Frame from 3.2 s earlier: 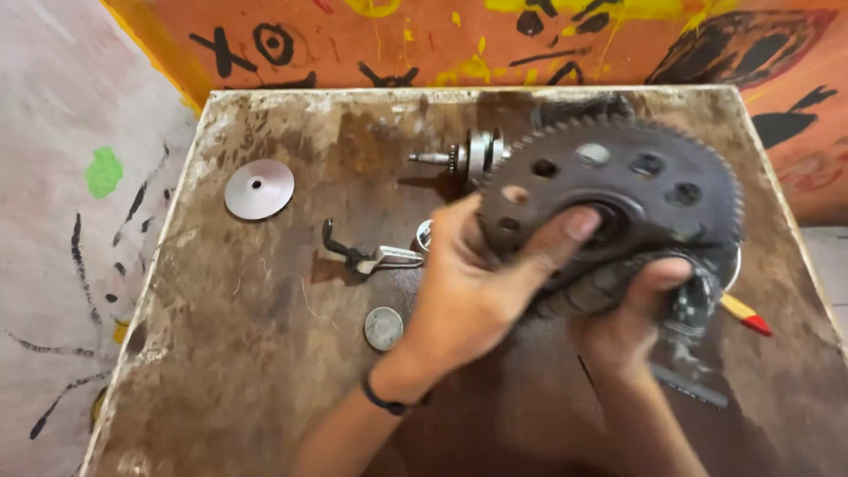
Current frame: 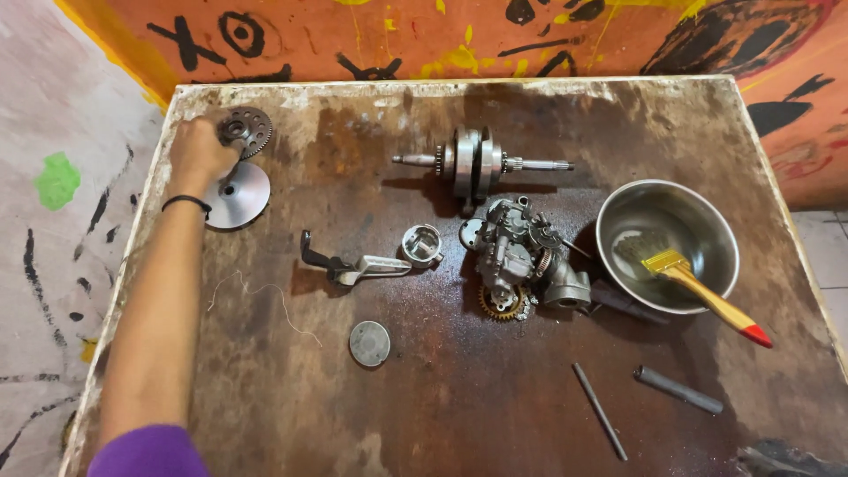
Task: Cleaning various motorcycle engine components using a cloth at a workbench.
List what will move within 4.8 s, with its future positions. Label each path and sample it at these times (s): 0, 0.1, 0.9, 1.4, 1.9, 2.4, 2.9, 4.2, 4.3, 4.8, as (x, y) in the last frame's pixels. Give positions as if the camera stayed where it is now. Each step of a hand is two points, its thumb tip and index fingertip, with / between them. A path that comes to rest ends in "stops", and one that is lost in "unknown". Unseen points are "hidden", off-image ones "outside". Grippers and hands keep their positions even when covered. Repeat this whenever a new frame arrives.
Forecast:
dark perforated gear: (241, 133) (239, 131) (179, 152) stops
flat-topped grey piston: (370, 343) (370, 343) (364, 331) (497, 196) (513, 205) (502, 233) (488, 232) (467, 249) (472, 244) (470, 251)
dark checked cloth: hidden hidden hidden (608, 276) (511, 268) (554, 268) (511, 310) (521, 297) (511, 322) (494, 324)
left hand: (239, 143)/(231, 115) (241, 139)/(231, 110) (384, 352)/(368, 298) (525, 223)/(522, 149) (460, 182)/(523, 99) (467, 223)/(508, 127) (438, 229)/(508, 142) (432, 215)/(503, 138) (430, 211)/(499, 132) (437, 200)/(526, 154)

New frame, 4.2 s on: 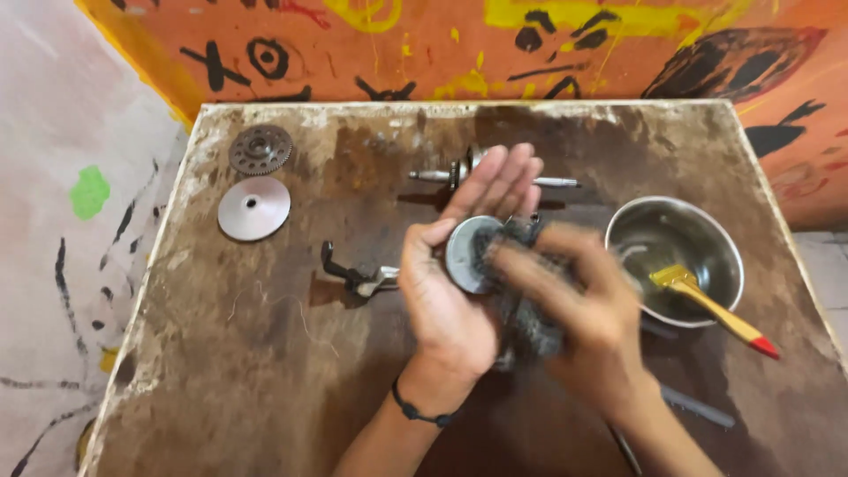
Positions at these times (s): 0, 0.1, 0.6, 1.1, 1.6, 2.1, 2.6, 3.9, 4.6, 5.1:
flat-topped grey piston: (477, 253) (481, 249) (479, 256) (478, 250) (485, 258) (509, 264) hidden (480, 261) (499, 262) (485, 255)
dark checked cloth: (527, 291) (519, 314) (503, 316) (503, 320) (539, 292) (627, 228) (512, 278) (506, 328) (542, 331) (519, 330)
left hand: (450, 217)/(510, 153) (448, 214)/(507, 147) (453, 206)/(530, 166) (455, 198)/(539, 176) (452, 203)/(539, 193) (480, 211)/(548, 196) (449, 186)/(525, 165) (454, 197)/(533, 171) (477, 202)/(551, 184) (464, 198)/(534, 181)
right hand: (532, 297)/(508, 253) (532, 321)/(496, 279) (514, 322)/(478, 267) (512, 327)/(484, 260) (527, 295)/(525, 235) (506, 258)/(529, 220) (533, 308)/(511, 257) (532, 337)/(519, 285) (551, 343)/(527, 282) (541, 332)/(525, 273)

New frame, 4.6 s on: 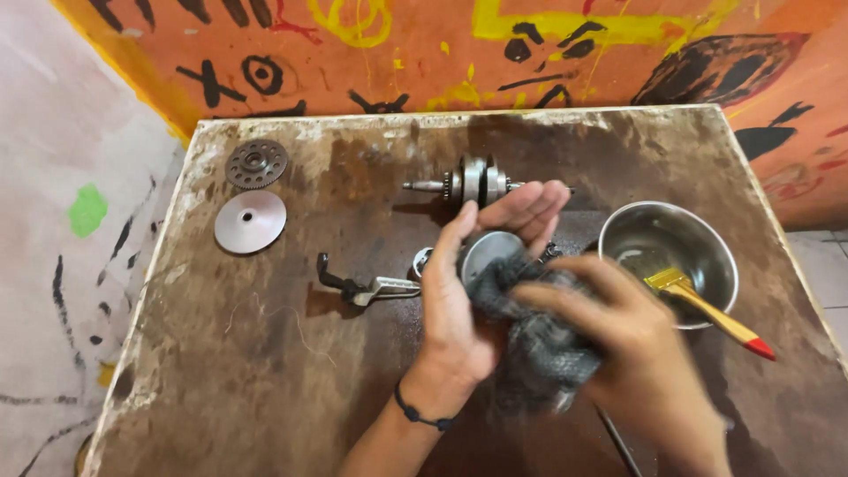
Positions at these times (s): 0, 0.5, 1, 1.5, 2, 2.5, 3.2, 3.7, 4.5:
dark checked cloth: (537, 331) (514, 331) (538, 312) (539, 298) (526, 315) (522, 324) (508, 323) (527, 323) (548, 334)
left hand: (468, 204)/(542, 184) (455, 200)/(525, 181) (458, 198)/(527, 184) (462, 201)/(533, 191) (456, 208)/(555, 224) (410, 208)/(553, 225) (412, 205)/(520, 208) (440, 202)/(530, 209) (462, 213)/(523, 204)
right hand: (547, 343)/(520, 283) (536, 332)/(518, 274) (555, 320)/(539, 264) (545, 322)/(526, 261) (526, 345)/(505, 288) (517, 350)/(499, 292) (524, 329)/(508, 275) (520, 344)/(509, 273) (535, 367)/(508, 278)

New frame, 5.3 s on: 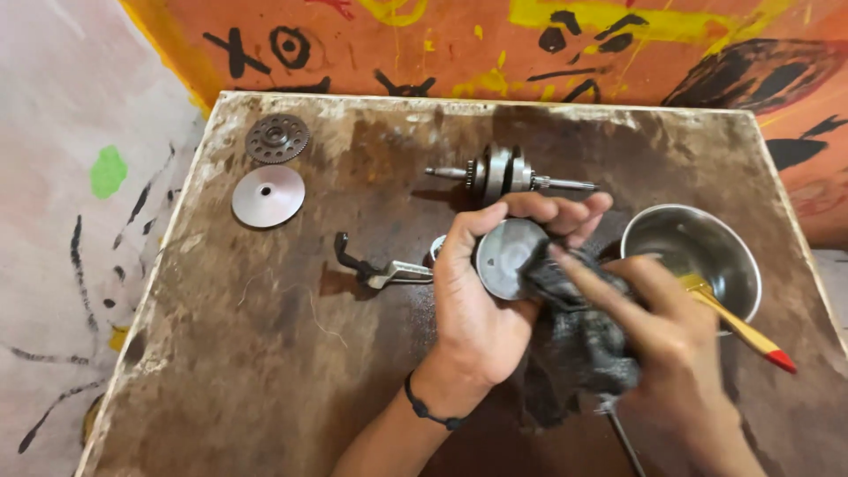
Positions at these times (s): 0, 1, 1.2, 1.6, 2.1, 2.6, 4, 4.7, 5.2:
flat-topped grey piston: (511, 258) hidden hidden hidden (679, 175) (518, 228) hidden (477, 247) (498, 251)
dark checked cloth: (572, 331) (624, 267) (727, 253) (596, 290) (695, 266) (564, 259) (596, 284) (556, 269) (517, 289)
left hand: (484, 213)/(530, 223) (617, 272)/(596, 204) (659, 312)/(645, 217) (543, 252)/(537, 233) (602, 319)/(629, 303) (478, 199)/(531, 173) (546, 270)/(572, 155) (413, 193)/(475, 224) (444, 185)/(544, 211)
right hand: (567, 354)/(545, 272) (607, 265)/(622, 224) (709, 206)/(689, 215) (568, 277)/(590, 241) (692, 243)/(668, 211) (570, 234)/(616, 181) (585, 278)/(614, 225) (572, 246)/(586, 207) (523, 322)/(507, 263)

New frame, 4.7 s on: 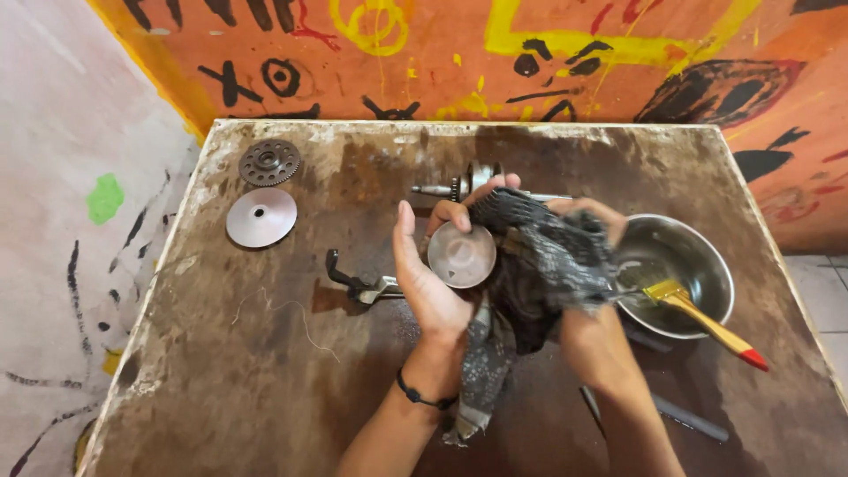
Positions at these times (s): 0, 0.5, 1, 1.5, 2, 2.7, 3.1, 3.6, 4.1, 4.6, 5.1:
flat-topped grey piston: (461, 253) (480, 256) (476, 258) (495, 263) (538, 262) (491, 268) (485, 275) (486, 280) (491, 278) (500, 278) (509, 275)
dark checked cloth: (537, 272) (499, 292) (490, 284) (528, 282) (590, 257) (543, 284) (512, 306) (549, 301) (553, 283) (560, 284) (560, 271)
left hand: (399, 203)/(458, 230) (428, 194)/(521, 216) (419, 210)/(503, 236) (439, 196)/(529, 240) (468, 217)/(545, 212) (411, 211)/(502, 241) (435, 209)/(496, 247) (438, 209)/(495, 247) (443, 210)/(498, 241) (450, 214)/(505, 246) (448, 214)/(510, 232)
right hand: (551, 250)/(562, 213) (507, 324)/(489, 267) (511, 308)/(516, 281) (539, 308)/(543, 295) (552, 292)/(578, 286) (530, 316)/(533, 287) (525, 320)/(538, 302) (544, 320)/(564, 312) (535, 312)/(558, 300) (532, 312)/(560, 296) (529, 302)/(544, 282)

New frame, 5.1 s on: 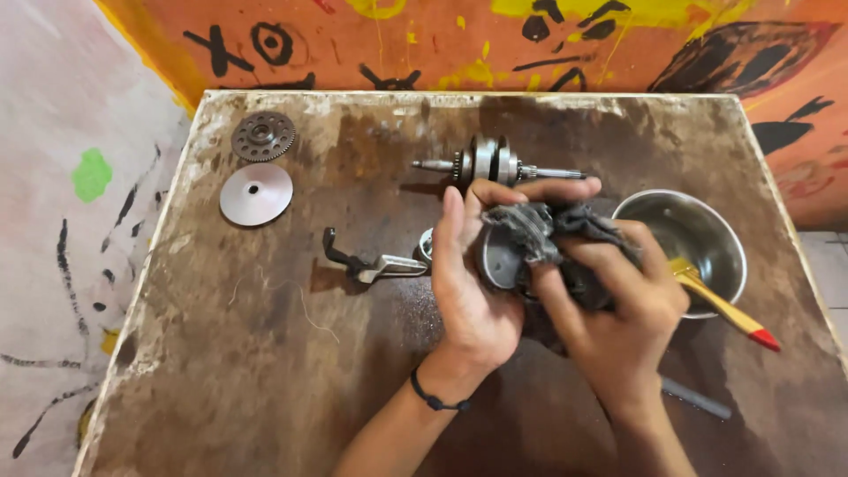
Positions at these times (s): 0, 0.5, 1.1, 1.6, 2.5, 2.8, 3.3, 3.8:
flat-topped grey piston: (506, 257) (497, 249) (489, 258) (493, 256) (489, 268) (491, 260) (505, 256) (493, 253)
dark checked cloth: (559, 252) (534, 277) (547, 277) (563, 260) (539, 294) (559, 272) (550, 274) (533, 276)
left hand: (441, 193)/(507, 211) (455, 185)/(540, 221) (438, 182)/(494, 253) (446, 190)/(506, 238) (433, 186)/(492, 254) (438, 184)/(489, 253) (421, 186)/(545, 247) (385, 204)/(530, 241)
right hand: (527, 284)/(543, 264) (542, 306)/(509, 268) (523, 309)/(543, 274) (527, 289)/(554, 259) (516, 302)/(527, 290) (516, 294)/(521, 286) (516, 290)/(507, 283) (507, 296)/(496, 279)

